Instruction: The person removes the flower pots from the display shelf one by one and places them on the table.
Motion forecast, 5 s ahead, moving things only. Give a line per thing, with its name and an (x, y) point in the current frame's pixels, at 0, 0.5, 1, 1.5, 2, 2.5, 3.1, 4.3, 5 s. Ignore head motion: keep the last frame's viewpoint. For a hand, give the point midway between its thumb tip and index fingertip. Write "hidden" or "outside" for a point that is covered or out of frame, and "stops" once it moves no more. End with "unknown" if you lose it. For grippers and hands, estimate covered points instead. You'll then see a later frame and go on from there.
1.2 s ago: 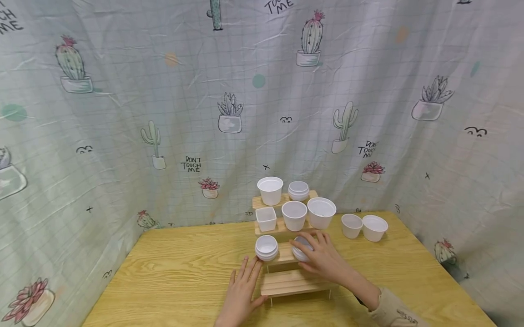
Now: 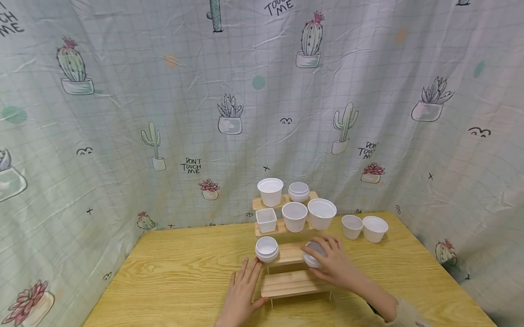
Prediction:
small round white ribbed pot: (314, 254) (327, 256) (341, 255) (352, 250) (353, 241) (347, 236) (340, 232) (334, 230) (334, 231)
right hand: (304, 260) (318, 262) (331, 258) (342, 252) (344, 243) (338, 236) (334, 233) (329, 230) (328, 232)

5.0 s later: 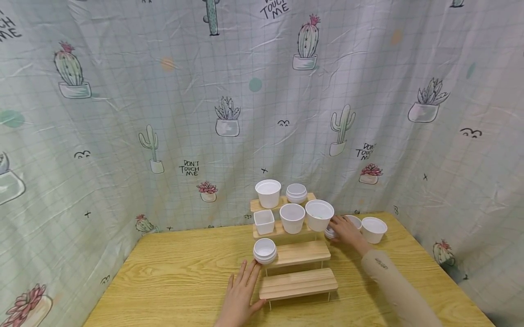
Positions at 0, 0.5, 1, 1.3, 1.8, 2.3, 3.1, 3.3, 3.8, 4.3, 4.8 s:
right hand: (327, 233) (326, 233) (327, 233) (327, 232) (327, 234) (330, 240) (329, 251) (328, 252) (324, 257) (304, 263) (289, 262)

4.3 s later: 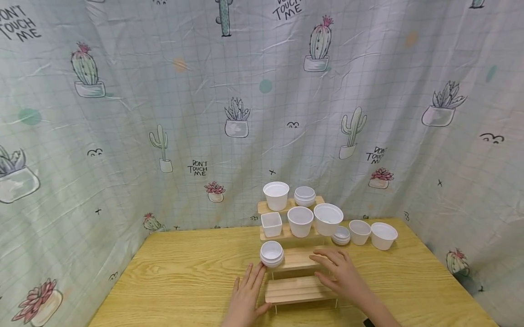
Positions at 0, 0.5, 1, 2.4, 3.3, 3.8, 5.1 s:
small round white ribbed pot: (272, 253) (272, 253) (272, 253) (270, 254) (272, 255) (274, 257) (294, 266)
right hand: (312, 267) (297, 266) (291, 273) (263, 258) (264, 261) (266, 262) (285, 272)

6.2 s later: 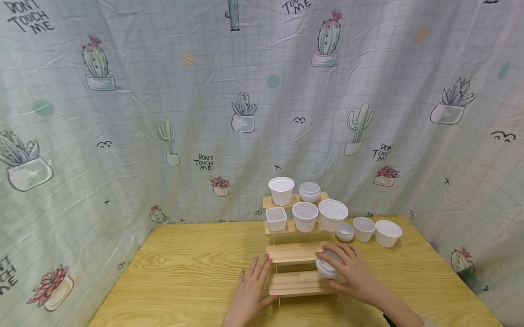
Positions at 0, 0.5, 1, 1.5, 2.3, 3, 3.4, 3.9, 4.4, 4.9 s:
small round white ribbed pot: (327, 264) (343, 260) (353, 258) (361, 252) (357, 253) (357, 255) (355, 254) (352, 251) stops
right hand: (320, 270) (333, 264) (345, 260) (351, 254) (351, 254) (351, 256) (349, 256) (347, 253) stops

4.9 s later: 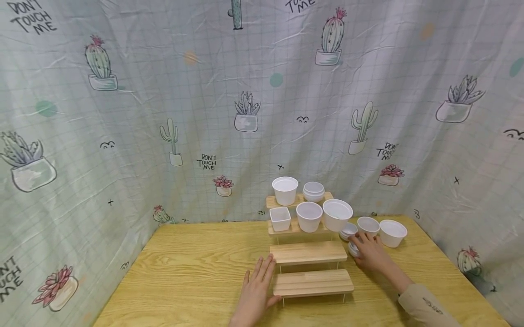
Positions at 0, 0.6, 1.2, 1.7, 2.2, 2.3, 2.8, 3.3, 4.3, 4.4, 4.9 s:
right hand: (351, 250) (350, 249) (353, 253) (351, 254) (349, 247) (349, 244) (346, 231) (342, 226) (328, 210) stops

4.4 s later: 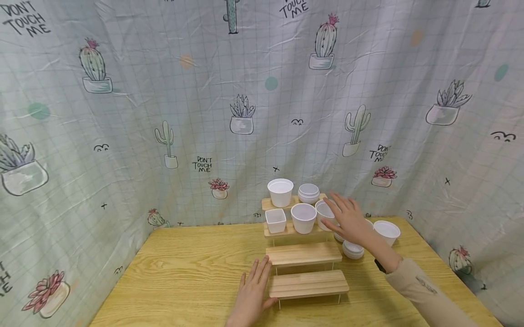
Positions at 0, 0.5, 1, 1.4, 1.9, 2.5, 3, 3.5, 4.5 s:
large white wide-rimmed pot: (327, 213) (327, 214) (328, 215) (331, 216) (336, 221) (346, 233) (355, 244) (365, 251) (385, 258)
right hand: (322, 210) (320, 210) (321, 210) (323, 213) (327, 219) (337, 231) (345, 243) (354, 248) (375, 255)

